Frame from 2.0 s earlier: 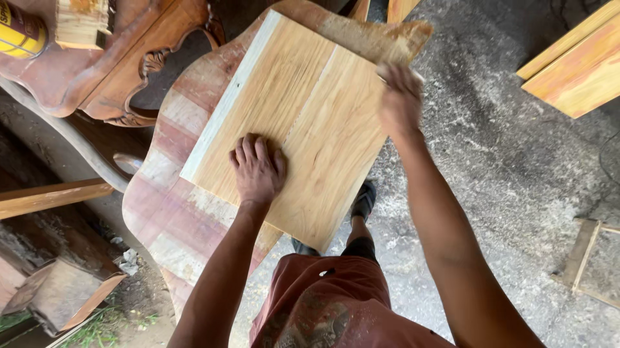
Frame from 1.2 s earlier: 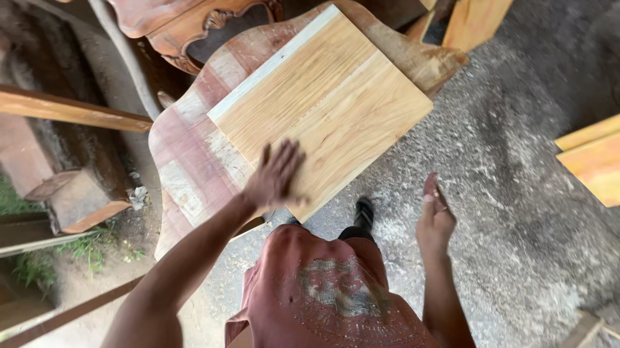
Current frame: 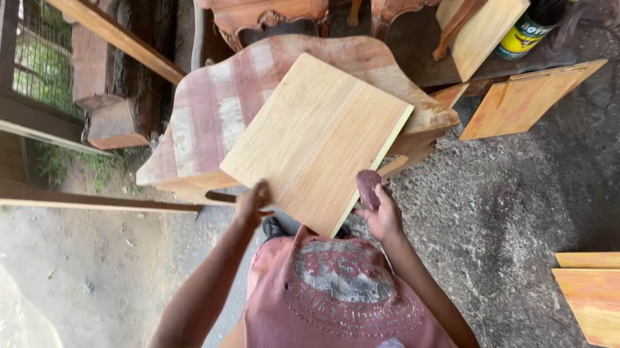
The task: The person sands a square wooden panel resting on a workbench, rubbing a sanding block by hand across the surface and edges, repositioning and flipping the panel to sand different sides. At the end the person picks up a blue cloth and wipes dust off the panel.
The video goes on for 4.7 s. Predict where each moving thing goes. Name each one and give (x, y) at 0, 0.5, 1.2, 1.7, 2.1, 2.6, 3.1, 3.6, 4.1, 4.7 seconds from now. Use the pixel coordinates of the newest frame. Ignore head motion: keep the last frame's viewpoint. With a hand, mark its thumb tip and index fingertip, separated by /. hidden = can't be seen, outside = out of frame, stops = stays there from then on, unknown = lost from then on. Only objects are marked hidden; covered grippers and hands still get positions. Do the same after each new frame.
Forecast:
square light wooden panel: (316, 143) (316, 126) (293, 120) (300, 110) (303, 111) (296, 100) stops
round reddish sandpaper with pale backing: (368, 188) (377, 177) (401, 179) (389, 160) (401, 139) (335, 117) (352, 36) (499, 101) outside outside
left hand: (265, 176)/(267, 184) (290, 185)/(293, 192) (255, 171)/(250, 186) (254, 152)/(227, 142) (303, 175)/(302, 141) (316, 149)/(306, 112) (345, 50)/(338, 47) (495, 108)/(496, 104) outside outside
right hand: (381, 186)/(371, 179) (388, 172)/(381, 169) (416, 175)/(408, 169) (400, 155)/(392, 156) (412, 137)/(405, 140) (342, 127)/(348, 120) (408, 133)/(416, 117) (524, 169)/(526, 169) (613, 127)/(607, 127) outside

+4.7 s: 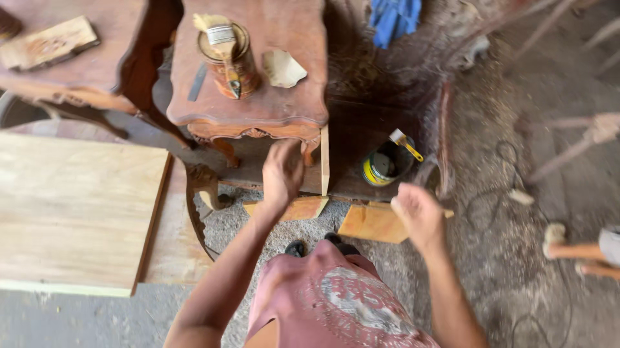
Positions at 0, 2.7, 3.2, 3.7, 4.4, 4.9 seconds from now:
square light wooden panel: (68, 213) (68, 213) (68, 213) (68, 213) (73, 200) hidden
blue cloth: (393, 17) hidden (36, 296) outside (284, 313) outside
left hand: (300, 157)/(296, 139) (154, 285)/(136, 284) (133, 338)/(106, 336) (66, 299)/(18, 289) (38, 252)/(51, 223) unknown

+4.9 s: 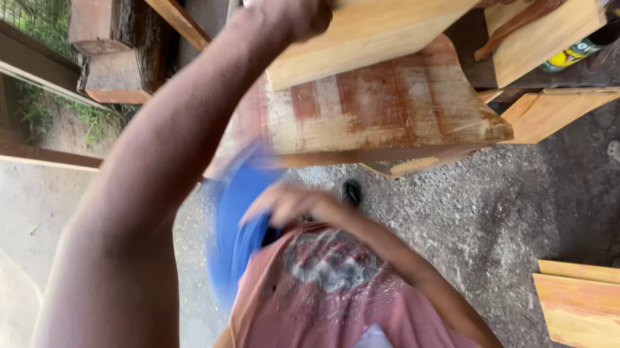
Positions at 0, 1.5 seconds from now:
blue cloth: (240, 220) (500, 229)
right hand: (285, 201)/(259, 196) (514, 226)/(522, 216)

